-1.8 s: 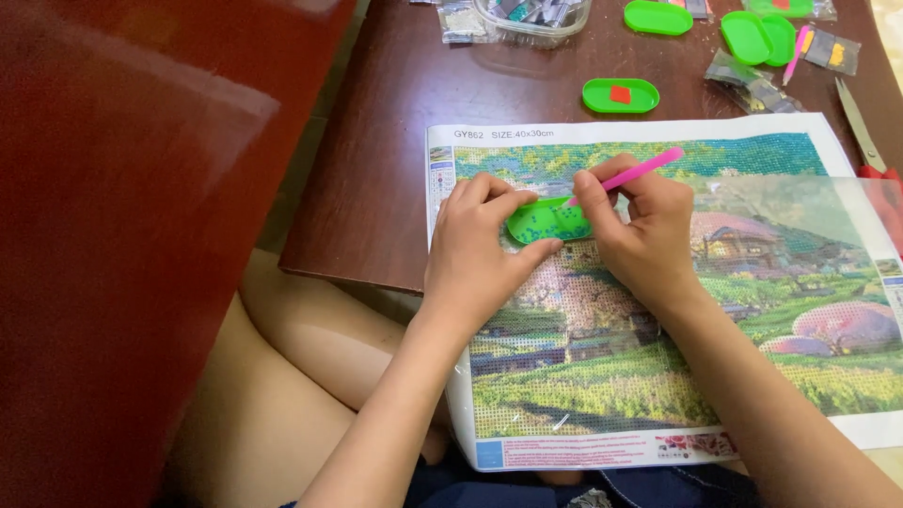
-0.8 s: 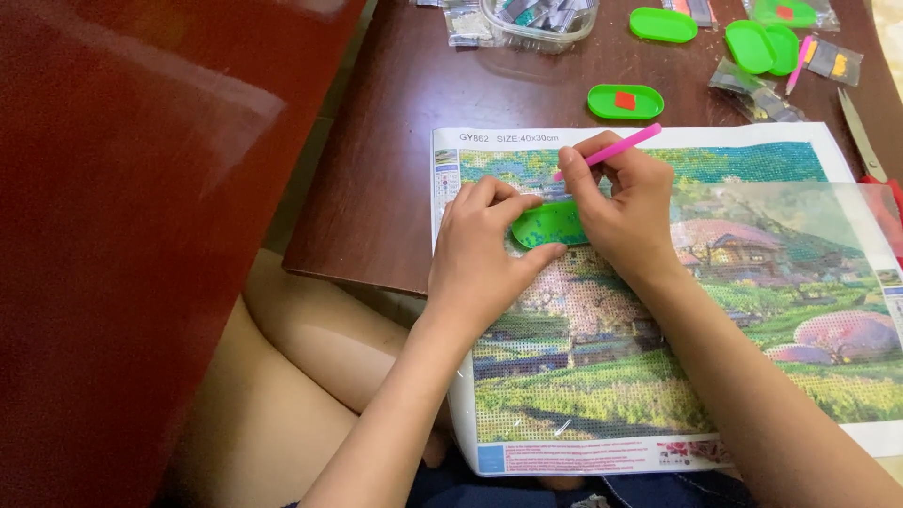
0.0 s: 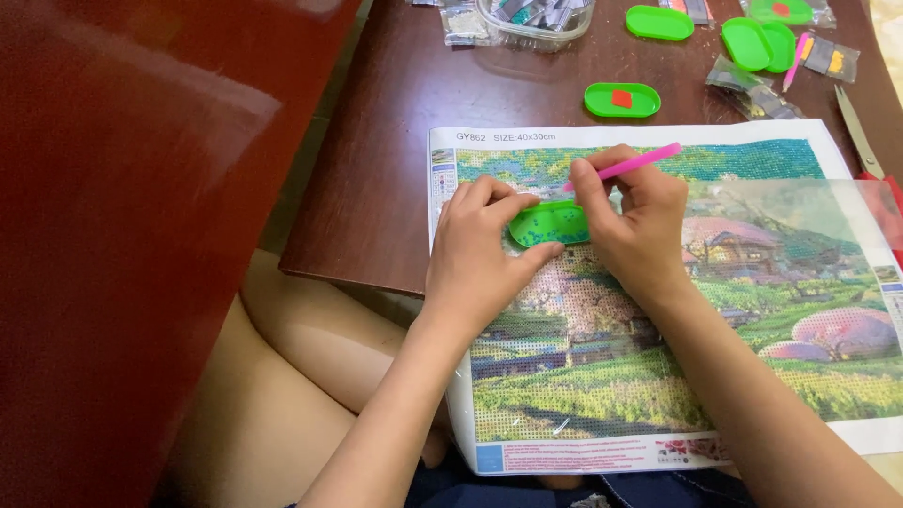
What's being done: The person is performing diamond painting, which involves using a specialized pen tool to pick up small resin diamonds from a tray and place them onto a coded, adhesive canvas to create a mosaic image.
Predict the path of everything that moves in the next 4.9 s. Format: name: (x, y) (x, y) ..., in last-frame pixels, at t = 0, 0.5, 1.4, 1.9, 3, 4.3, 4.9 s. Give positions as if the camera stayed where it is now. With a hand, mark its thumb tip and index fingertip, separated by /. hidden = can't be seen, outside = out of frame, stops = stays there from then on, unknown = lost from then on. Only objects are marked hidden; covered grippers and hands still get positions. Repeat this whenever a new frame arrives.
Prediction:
pink diamond painting pen: (622, 168) (597, 155) (598, 153) (598, 155) (602, 153) (638, 153) (609, 149)
right hand: (577, 161)/(572, 177) (556, 151)/(554, 165) (558, 147)/(556, 161) (558, 151)/(555, 167) (561, 148)/(559, 163) (595, 145)/(585, 161) (567, 146)/(562, 161)

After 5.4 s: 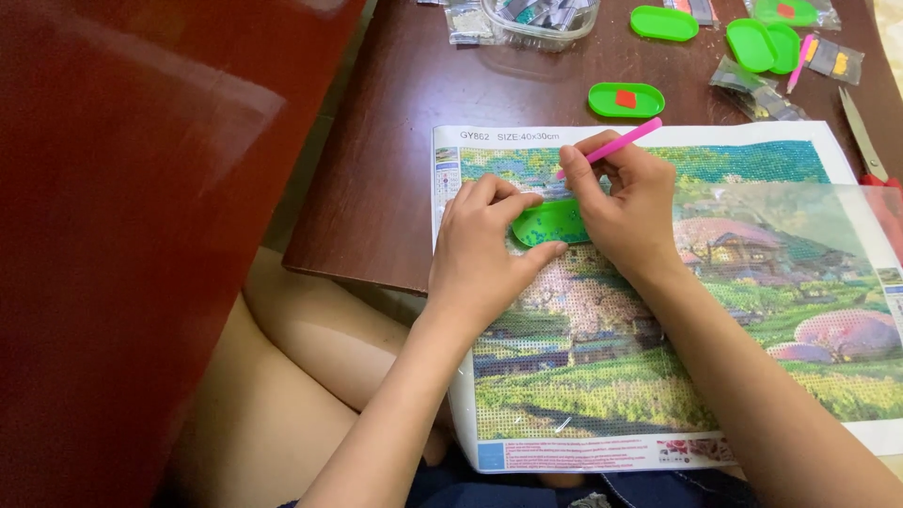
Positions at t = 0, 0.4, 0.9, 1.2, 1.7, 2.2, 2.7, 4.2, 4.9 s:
pink diamond painting pen: (608, 148) (642, 172) (644, 177) (629, 150) (613, 149) (615, 149) (651, 164) (618, 147) (634, 147)
right hand: (565, 146)/(562, 161) (599, 168)/(591, 185) (599, 169)/(592, 189) (582, 144)/(576, 161) (570, 145)/(565, 162) (572, 144)/(564, 162) (602, 157)/(591, 177) (576, 141)/(572, 160) (589, 141)/(579, 158)

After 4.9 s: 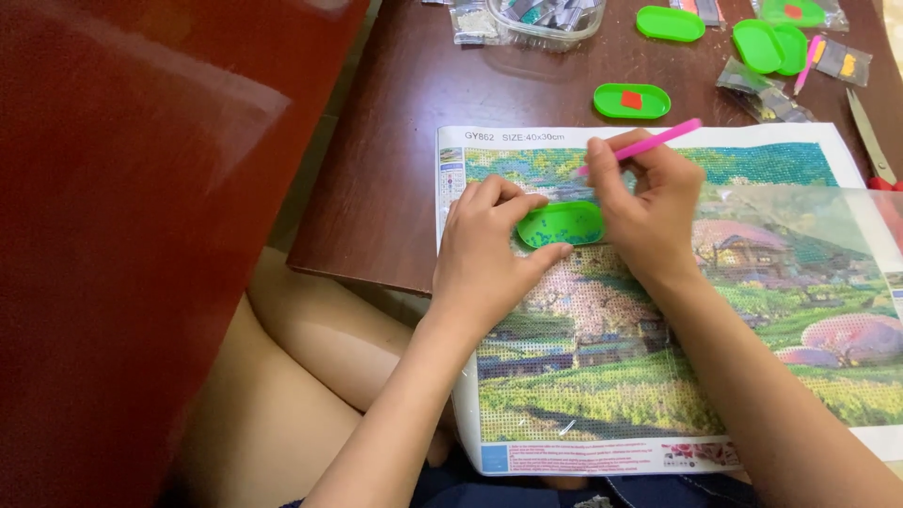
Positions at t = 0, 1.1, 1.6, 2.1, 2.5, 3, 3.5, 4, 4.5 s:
pink diamond painting pen: (639, 147) (647, 143) (626, 144) (627, 143) (619, 149) (618, 146) (623, 145) (654, 179) (648, 186)
right hand: (594, 140)/(583, 158) (602, 137)/(590, 157) (584, 139)/(578, 158) (586, 138)/(580, 158) (579, 144)/(574, 164) (577, 145)/(572, 163) (579, 143)/(574, 162) (612, 169)/(605, 191) (608, 175)/(600, 195)

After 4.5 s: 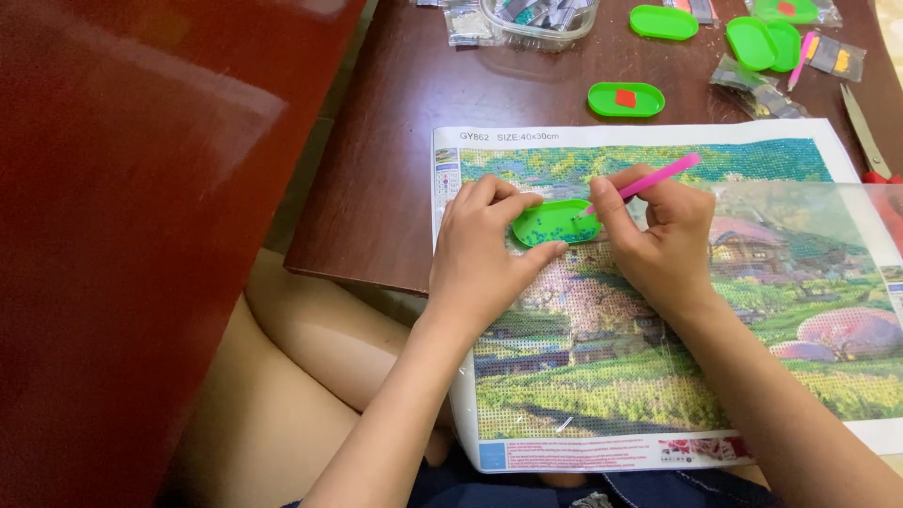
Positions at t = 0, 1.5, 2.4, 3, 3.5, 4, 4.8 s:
pink diamond painting pen: (641, 185) (625, 146) (622, 149) (645, 154) (652, 186) (654, 149) (629, 147)
right hand: (601, 175)/(594, 194) (587, 141)/(577, 160) (581, 142)/(576, 161) (607, 147)/(590, 164) (611, 175)/(602, 196) (611, 143)/(595, 158) (586, 141)/(579, 160)

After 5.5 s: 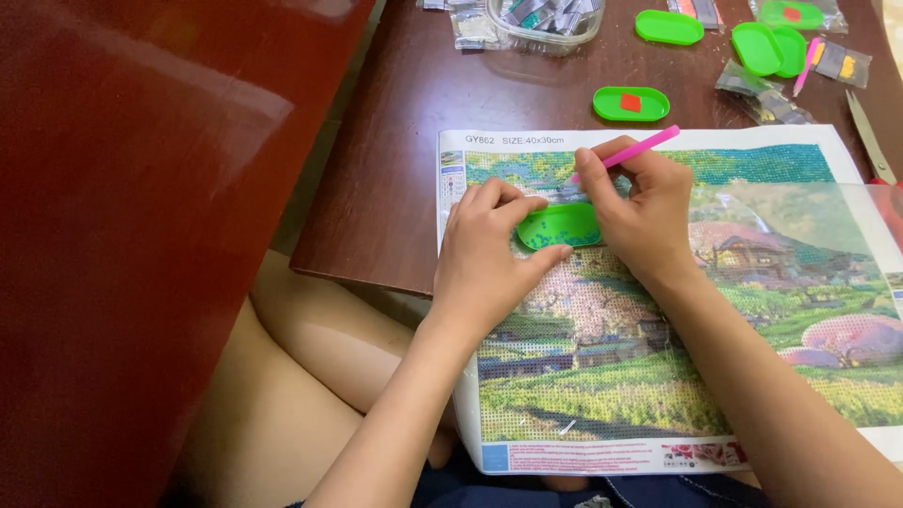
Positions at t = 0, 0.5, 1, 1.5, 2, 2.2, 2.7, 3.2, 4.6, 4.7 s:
pink diamond painting pen: (625, 154) (669, 173) (633, 205) (666, 158) (640, 152) (639, 152) (655, 149) (615, 191) (638, 151) (638, 151)
right hand: (582, 150)/(577, 166) (621, 166)/(605, 185) (587, 196)/(584, 217) (617, 152)/(607, 171) (593, 148)/(590, 162) (595, 149)/(589, 163) (607, 144)/(599, 160) (563, 185)/(562, 195) (592, 147)/(589, 163) (592, 148)/(590, 163)

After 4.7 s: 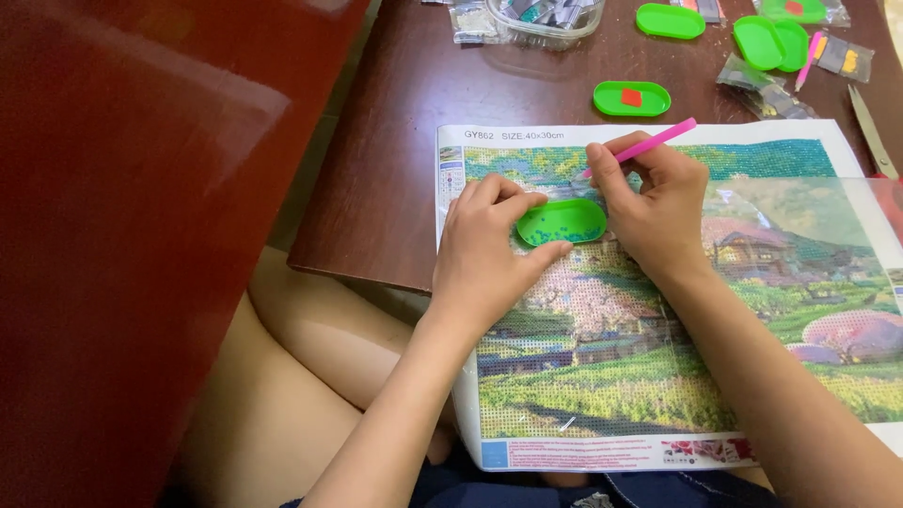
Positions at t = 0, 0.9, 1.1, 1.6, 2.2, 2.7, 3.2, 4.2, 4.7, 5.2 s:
pink diamond painting pen: (639, 148) (615, 192) (610, 194) (653, 149) (642, 151) (665, 151) (626, 197) (664, 147) (649, 145) (656, 147)
right hand: (593, 145)/(591, 160) (562, 188)/(560, 195) (560, 189)/(558, 197) (605, 142)/(600, 157) (600, 145)/(594, 162) (618, 140)/(608, 158) (577, 187)/(574, 211) (618, 140)/(609, 162) (604, 138)/(597, 158) (609, 138)/(596, 159)

